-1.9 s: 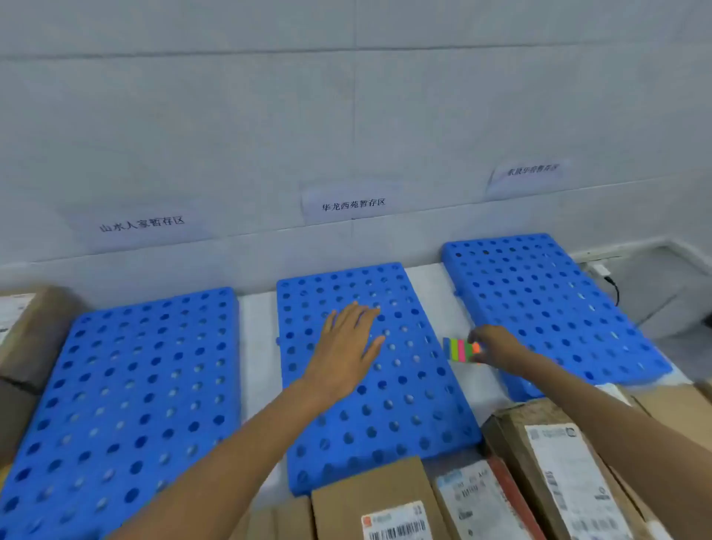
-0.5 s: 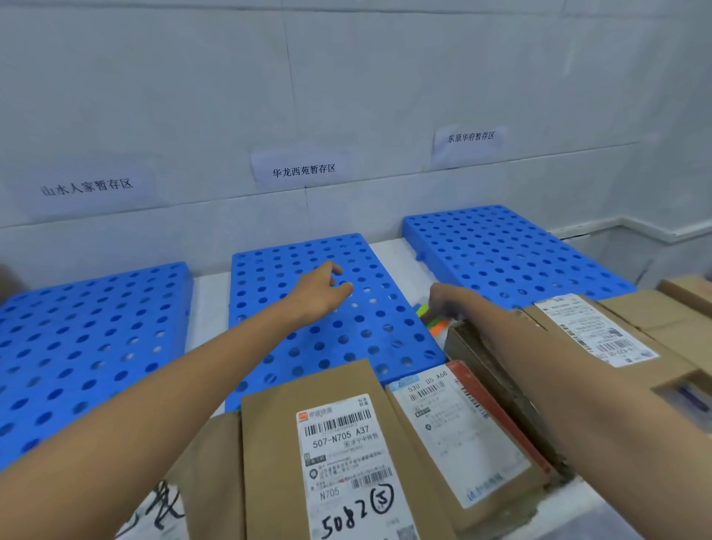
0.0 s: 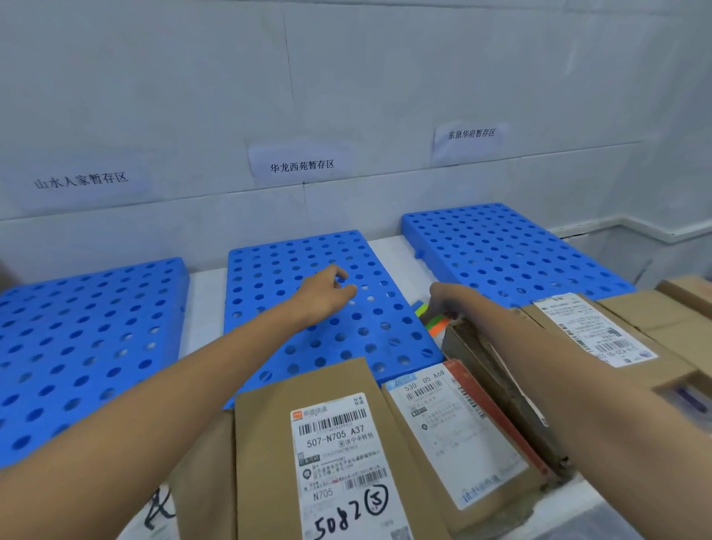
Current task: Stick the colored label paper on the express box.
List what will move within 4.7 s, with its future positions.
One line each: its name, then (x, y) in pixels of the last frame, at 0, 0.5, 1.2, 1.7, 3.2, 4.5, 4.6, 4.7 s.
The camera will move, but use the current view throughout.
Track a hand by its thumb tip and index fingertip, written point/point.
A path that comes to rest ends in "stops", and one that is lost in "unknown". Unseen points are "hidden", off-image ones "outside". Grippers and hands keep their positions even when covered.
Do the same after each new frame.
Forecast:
pad of multicolored sticky labels: (431, 317) (433, 311) (287, 259) outside outside outside outside outside
left hand: (355, 283)/(349, 276) (372, 282)/(370, 278) (243, 255)/(257, 256) outside outside outside outside outside
right hand: (416, 326)/(439, 313) (431, 306)/(439, 302) (285, 239)/(277, 236) outside unknown

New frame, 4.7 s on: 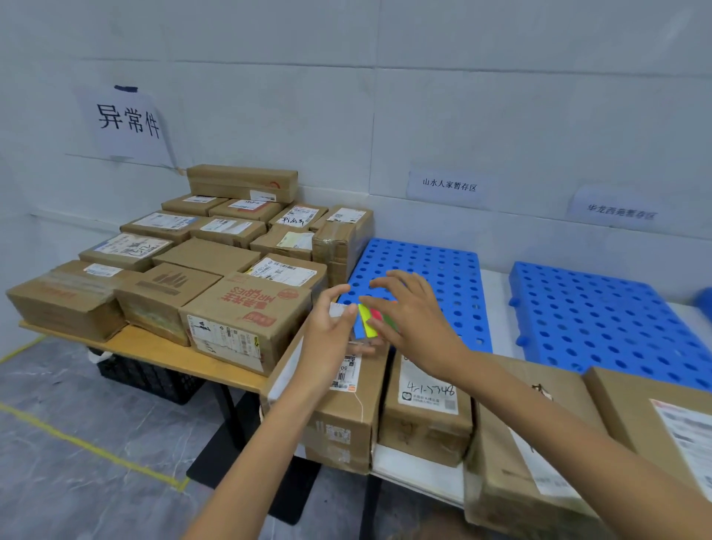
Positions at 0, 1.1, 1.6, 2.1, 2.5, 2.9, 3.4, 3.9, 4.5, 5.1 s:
pad of multicolored sticky labels: (372, 322) (370, 329) (368, 329) (366, 329) (373, 326) (372, 325) (374, 324) (372, 320) (363, 325) (410, 280)
yellow label strip: hidden hidden hidden hidden hidden hidden hidden hidden (357, 325) (431, 348)
left hand: (356, 303)/(355, 286) (355, 307)/(350, 287) (355, 309)/(348, 287) (355, 308)/(350, 288) (367, 312)/(352, 287) (368, 323)/(352, 286) (371, 319)/(355, 289) (365, 312)/(364, 299) (353, 308)/(342, 305) (395, 271)/(386, 266)
right hand: (370, 317)/(363, 302) (363, 318)/(364, 315) (365, 310)/(363, 311) (364, 310)/(362, 315) (370, 311)/(366, 310) (362, 308)/(358, 303) (363, 313)/(368, 311) (361, 307)/(359, 306) (356, 320)/(357, 319) (431, 334)/(428, 327)

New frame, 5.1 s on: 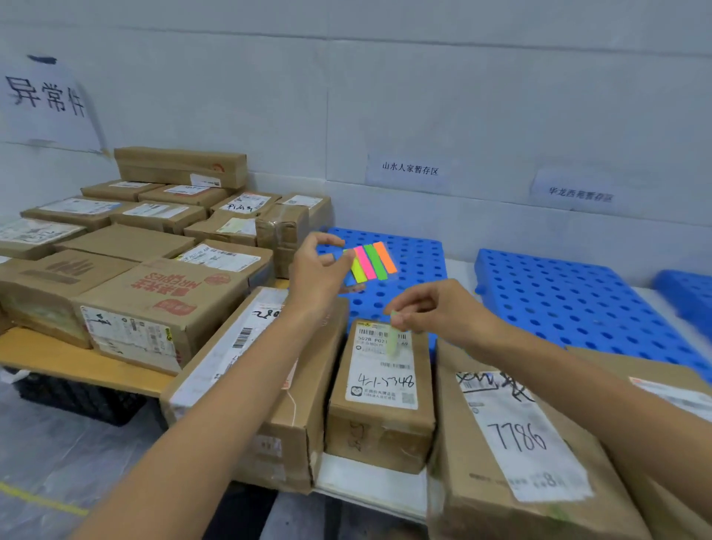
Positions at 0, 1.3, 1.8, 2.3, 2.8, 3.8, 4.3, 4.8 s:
pad of multicolored sticky labels: (368, 264) (380, 294) (395, 301) (515, 347) (523, 364) (497, 362) (464, 343) (466, 340)
yellow label strip: (393, 342) (386, 377) (378, 374) stops
pink label strip: hidden hidden hidden hidden hidden (492, 356) (520, 431) (510, 426)
left hand: (350, 254)/(341, 248) (364, 274)/(356, 264) (383, 282)/(376, 268) (509, 323)/(500, 309) (514, 340)/(510, 326) (494, 333)/(493, 335) (455, 316)/(451, 318) (454, 317)/(449, 318)
right hand: (391, 324)/(388, 316) (383, 382)/(378, 357) (468, 307)/(459, 311) (515, 339)/(506, 317) (521, 345)/(529, 345) (498, 364)/(502, 357) (526, 408)/(528, 415) (509, 452)/(513, 418)

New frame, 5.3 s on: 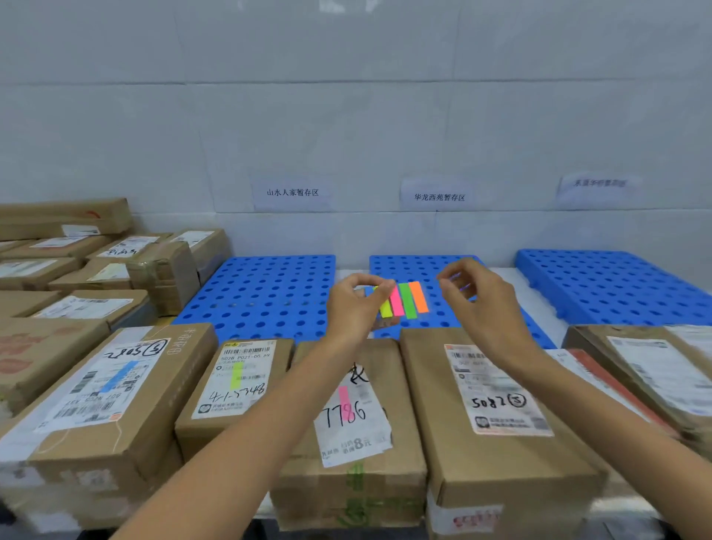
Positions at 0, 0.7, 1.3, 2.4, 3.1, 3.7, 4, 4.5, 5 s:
pad of multicolored sticky labels: (399, 302) (465, 298) (472, 294) (467, 302) (456, 301) (485, 289) (492, 287) (515, 305) (520, 311)
blue label strip: hidden hidden hidden hidden (443, 322) (508, 365) (513, 365) (513, 371) (513, 371)
left hand: (393, 282)/(388, 287) (441, 269)/(454, 269) (449, 295)/(455, 273) (450, 293)/(455, 284) (437, 292)/(444, 282) (462, 278)/(461, 269) (470, 281)/(467, 271) (480, 287)/(485, 277) (493, 289)/(498, 279)
right hand: (441, 280)/(438, 280) (447, 299)/(445, 279) (453, 287)/(445, 277) (445, 301)/(446, 297) (450, 327)/(453, 322) (501, 346)/(504, 358) (495, 359)/(501, 351) (527, 295)/(528, 291) (505, 302)/(508, 293)

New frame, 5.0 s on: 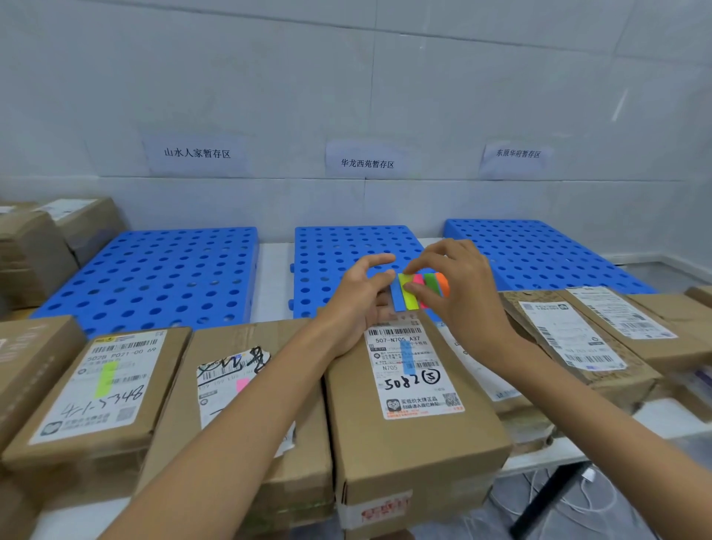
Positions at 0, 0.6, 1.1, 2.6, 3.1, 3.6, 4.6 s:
pad of multicolored sticky labels: (419, 291) (411, 286) (431, 274) (474, 288) (474, 293) (483, 293) (539, 277)
yellow label strip: hidden hidden (460, 281) (496, 356) (496, 356) (496, 356) hidden
pink label strip: hidden hidden hidden hidden hidden (499, 290) (575, 333)
left hand: (393, 269)/(399, 257) (392, 267)/(395, 254) (409, 250)/(408, 237) (454, 266)/(448, 253) (456, 269)/(451, 253) (465, 276)/(457, 263) (513, 260)/(512, 251)
right hand: (405, 282)/(407, 272) (400, 279)/(404, 277) (470, 266)/(471, 269) (477, 272)/(469, 255) (470, 280)/(478, 278) (493, 292)/(502, 290) (567, 323)/(573, 323)

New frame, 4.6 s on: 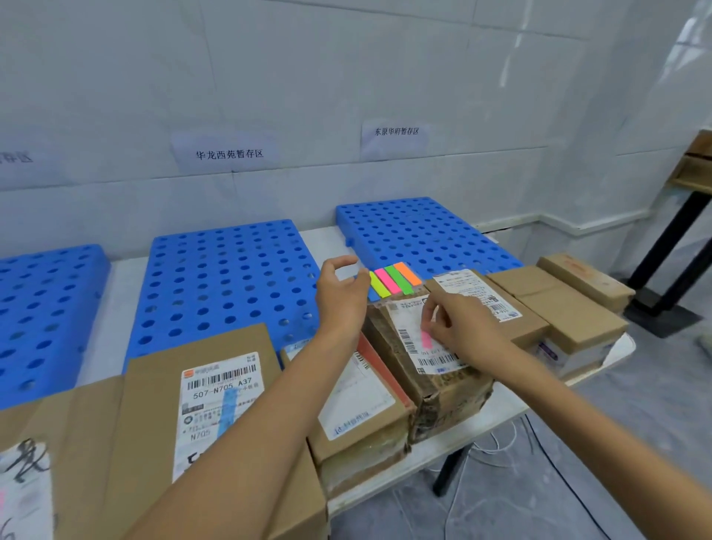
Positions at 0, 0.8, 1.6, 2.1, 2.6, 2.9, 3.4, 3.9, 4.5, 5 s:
pad of multicolored sticky labels: (389, 282) (409, 300) (420, 306) (417, 302) (415, 303) (416, 303) (412, 301) (406, 297) (391, 292) (435, 273)
blue label strip: hidden hidden hidden hidden hidden hidden hidden (384, 304) (402, 301) (490, 295)
left hand: (364, 267)/(360, 257) (389, 280)/(383, 270) (390, 292)/(398, 280) (390, 305)/(401, 284) (385, 312)/(395, 284) (383, 308)/(396, 284) (385, 293)/(390, 279) (373, 287)/(370, 276) (365, 285)/(361, 276) (400, 263)/(397, 251)
right hand: (423, 323)/(426, 323) (427, 281)/(421, 269) (420, 294)/(412, 289) (396, 301)/(388, 287) (395, 297)/(386, 284) (399, 295)/(391, 286) (391, 299)/(392, 294) (390, 306)/(393, 301) (415, 286)/(417, 284) (492, 280)/(496, 275)

